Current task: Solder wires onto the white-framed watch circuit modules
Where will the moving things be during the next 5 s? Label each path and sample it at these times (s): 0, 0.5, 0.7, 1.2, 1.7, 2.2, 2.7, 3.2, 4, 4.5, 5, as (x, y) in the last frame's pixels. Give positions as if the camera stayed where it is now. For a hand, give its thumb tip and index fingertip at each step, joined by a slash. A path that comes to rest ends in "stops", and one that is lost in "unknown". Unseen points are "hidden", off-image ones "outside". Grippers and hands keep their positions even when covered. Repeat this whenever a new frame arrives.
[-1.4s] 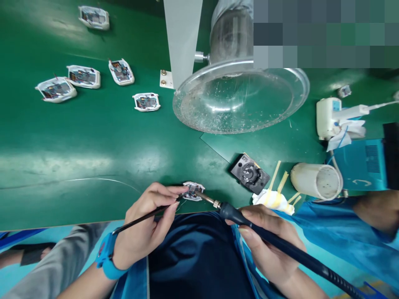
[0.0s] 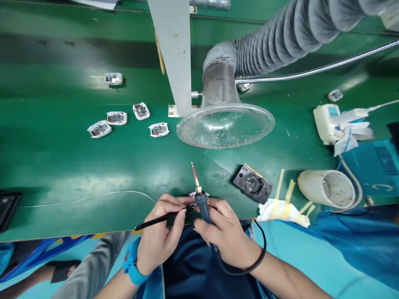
soldering iron: (203, 208) (205, 207) (205, 207) (206, 207) (212, 208) (206, 205) (218, 207) (218, 209) (218, 211) (219, 206) (219, 210)
black tweezers: (161, 218) (164, 217) (167, 217) (165, 214) (159, 214) (165, 215) (150, 204) (66, 64) (145, 163) (125, 215) (161, 214)
white-framed watch module: (113, 79) (113, 79) (113, 79) (113, 79) (113, 79) (113, 79) (113, 79) (81, 75) (153, 157) (156, 157) (156, 157)
left hand: (181, 210)/(182, 212) (182, 212)/(187, 213) (184, 213)/(189, 215) (181, 210)/(186, 210) (181, 208)/(181, 209) (181, 210)/(184, 211) (173, 200)/(174, 199) (76, 71)/(71, 79) (153, 166)/(140, 170) (157, 198)/(160, 196) (191, 209)/(190, 208)
right hand: (199, 225)/(193, 224) (199, 228)/(193, 227) (198, 228)/(194, 227) (200, 228)/(195, 228) (204, 227)/(199, 226) (200, 225)/(195, 226) (209, 228)/(205, 227) (209, 235)/(206, 228) (208, 233)/(205, 230) (208, 235)/(208, 229) (207, 238)/(206, 231)

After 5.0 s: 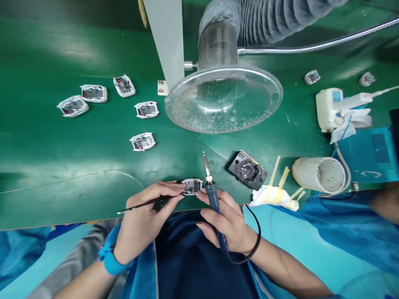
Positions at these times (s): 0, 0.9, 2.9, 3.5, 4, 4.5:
soldering iron: (213, 197) (218, 195) (221, 211) (229, 211) (232, 202) (235, 188)
black tweezers: (150, 202) (152, 208) (151, 212) (153, 212) (150, 208) (207, 191)
left hand: (183, 196)/(182, 196) (181, 197)/(178, 199) (181, 196)/(178, 201) (182, 196)/(178, 200) (180, 203)/(181, 203) (187, 195)/(195, 184)
right hand: (199, 224)/(198, 217) (211, 245)/(207, 208) (221, 215)/(218, 217) (232, 218)/(225, 218) (224, 232)/(213, 223) (225, 203)/(219, 206)

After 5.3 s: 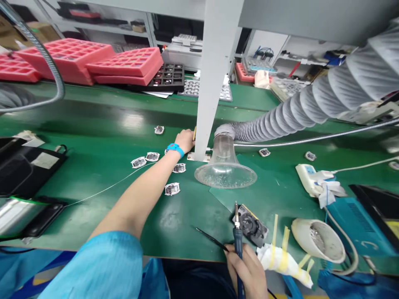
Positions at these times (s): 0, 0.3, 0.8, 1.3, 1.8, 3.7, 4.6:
soldering iron: (238, 241) (237, 243) (242, 240) (243, 250) (222, 257) (224, 264) (224, 264)
black tweezers: (211, 238) (211, 238) (218, 231) (221, 229) (224, 231) stops
thin solder wire: (115, 184) (101, 194) (101, 194) (116, 186) (121, 235) (131, 224) (133, 223)
white-framed watch module: hidden (169, 134) (201, 237) stops
left hand: (200, 140)/(196, 136) (173, 135)/(170, 130) (200, 243)/(202, 244) (181, 147)/(181, 144) (200, 275)/(202, 288) (189, 244)/(192, 249) (190, 243)/(193, 247)
right hand: (230, 257)/(224, 258) (232, 261)/(224, 256) (236, 254)/(228, 251) (230, 261)/(227, 258) (212, 291)/(205, 273) (226, 267)/(225, 273) (225, 268)/(223, 267)

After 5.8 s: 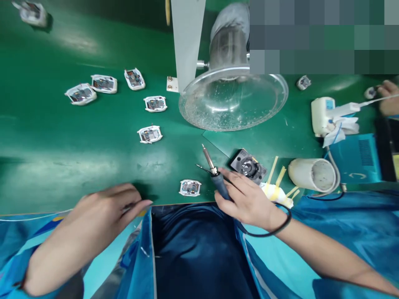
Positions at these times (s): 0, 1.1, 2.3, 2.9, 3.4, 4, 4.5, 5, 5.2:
soldering iron: (221, 186) (198, 192) (212, 193) (206, 193) (221, 193) (219, 212) (216, 210) (223, 208) (225, 208)
black tweezers: (207, 170) (119, 193) (149, 199) (146, 204) stops
thin solder wire: (44, 218) (27, 221) hidden hidden hidden hidden hidden hidden hidden
left hand: (149, 197)/(137, 204) (146, 185)/(148, 183) (171, 198)/(174, 197) stops
right hand: (219, 195)/(216, 197) (185, 205)/(181, 205) (199, 206)/(195, 212) (196, 210)/(193, 213) (220, 235)/(219, 194) (220, 218)/(219, 221) (215, 215)/(213, 218) (224, 213)/(221, 219) (227, 215)/(222, 218)

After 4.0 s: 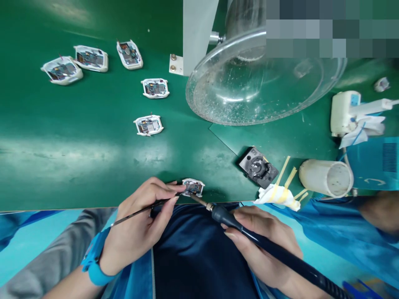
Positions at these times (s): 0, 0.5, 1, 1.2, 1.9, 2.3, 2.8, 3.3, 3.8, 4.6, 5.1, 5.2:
soldering iron: (226, 218) (222, 215) (232, 215) (234, 215) (218, 200) (215, 198) (214, 198) (228, 200) (228, 219) (228, 216) (223, 202) (221, 201)
black tweezers: (143, 210) (144, 211) (145, 210) (143, 209) (141, 203) (142, 206) (142, 203) (142, 209) (144, 210) (145, 211) (159, 228) (177, 219)
left hand: (174, 199)/(179, 200) (173, 200)/(178, 201) (174, 200)/(179, 200) (173, 199)/(176, 199) (171, 198)/(171, 200) (173, 198)/(173, 200) (171, 198)/(171, 200) (173, 197)/(172, 202) (174, 198)/(173, 203) (174, 199)/(175, 203) (189, 216)/(194, 217) (197, 215)/(203, 207)
right hand: (228, 226)/(226, 227) (222, 223)/(219, 223) (236, 224)/(228, 225) (239, 226)/(230, 224) (211, 225)/(204, 225) (206, 222)/(201, 223) (204, 225)/(199, 225) (229, 246)/(224, 203) (233, 228)/(227, 225) (231, 227)/(224, 222) (213, 230)/(205, 233) (214, 226)/(205, 229)

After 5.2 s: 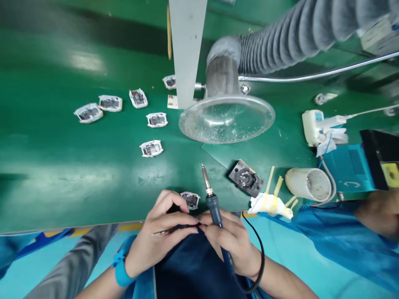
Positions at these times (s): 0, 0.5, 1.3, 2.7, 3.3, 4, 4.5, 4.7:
soldering iron: (214, 210) (233, 194) (233, 191) (213, 226) (211, 219) (190, 193) (190, 217) (206, 215)
black tweezers: (176, 228) (205, 191) (205, 187) (215, 187) stops
thin solder wire: hidden hidden hidden hidden (78, 231) (84, 237) (112, 229) (105, 216)
white-framed watch module: (190, 200) (118, 100) (102, 59) stops
white-framed watch module: (170, 81) (170, 81) (162, 78) (194, 198) stops
left hand: (194, 224)/(199, 216) (127, 102)/(128, 98) (161, 85)/(160, 76) unknown
right hand: (209, 233)/(201, 236) (227, 209)/(218, 208) (226, 203)/(219, 203) (203, 254)/(198, 251) (202, 243)/(193, 241) (186, 208)/(184, 207) (185, 233)/(186, 241) (199, 262)/(196, 233)

